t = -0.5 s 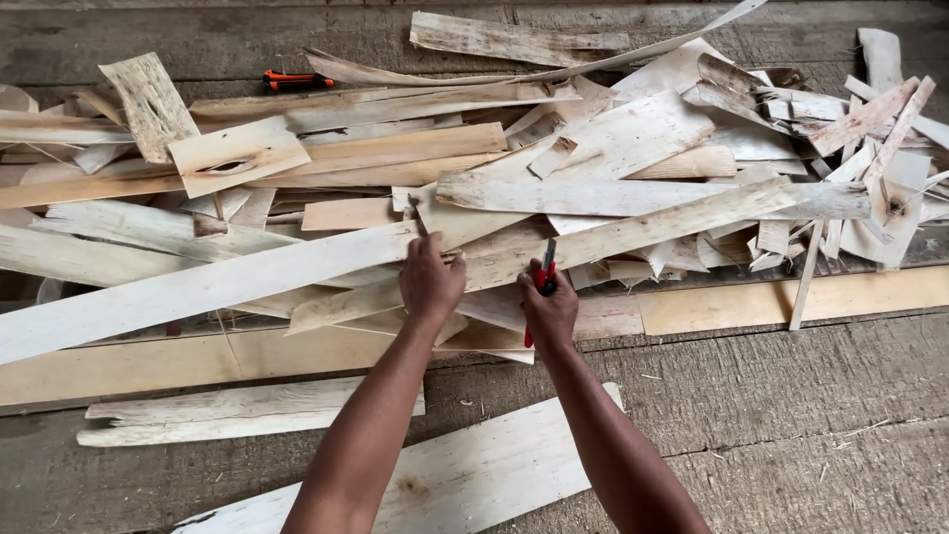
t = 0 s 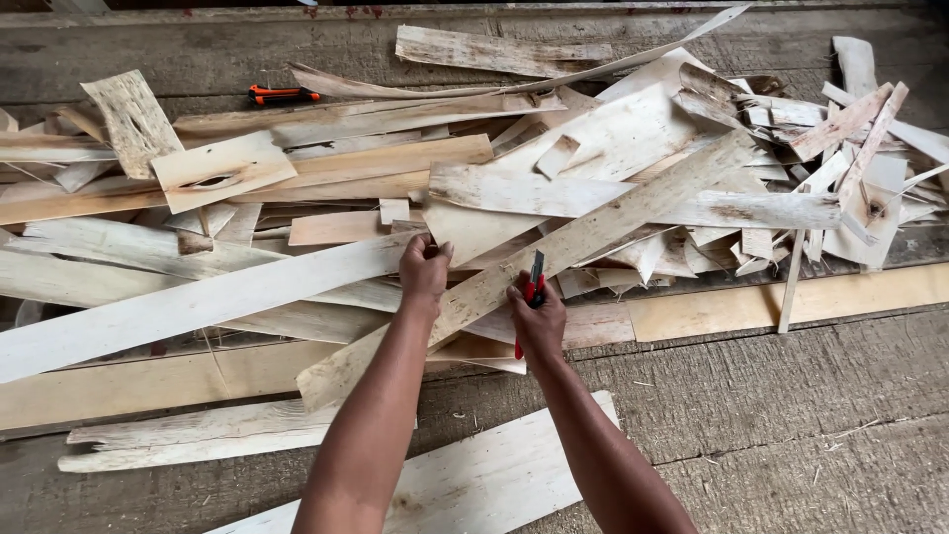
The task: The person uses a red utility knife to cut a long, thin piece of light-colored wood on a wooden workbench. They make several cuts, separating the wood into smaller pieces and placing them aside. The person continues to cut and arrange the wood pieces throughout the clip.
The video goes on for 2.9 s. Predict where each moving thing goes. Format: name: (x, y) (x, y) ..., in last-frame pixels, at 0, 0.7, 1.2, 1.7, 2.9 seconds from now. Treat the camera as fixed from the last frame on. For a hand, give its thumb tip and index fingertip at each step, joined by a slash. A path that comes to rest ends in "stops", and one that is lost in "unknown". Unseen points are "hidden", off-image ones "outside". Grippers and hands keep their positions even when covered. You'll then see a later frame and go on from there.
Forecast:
red utility knife: (531, 298) (523, 313) (523, 315) (519, 323) (586, 198)
long narrow speckled wood strip: (534, 266) (527, 268) (542, 251) (504, 283) (561, 216)
wide pale wood veneer sheet: (556, 168) (525, 172) (503, 131) (499, 135) (540, 270)
left hand: (450, 243)/(444, 244) (424, 269)/(388, 265) (376, 251)/(375, 257) (333, 301)/(334, 306) (512, 310)/(491, 252)
right hand: (511, 290)/(523, 275) (501, 301)/(521, 282) (501, 297)/(512, 289) (495, 313)/(509, 294) (565, 180)/(574, 167)

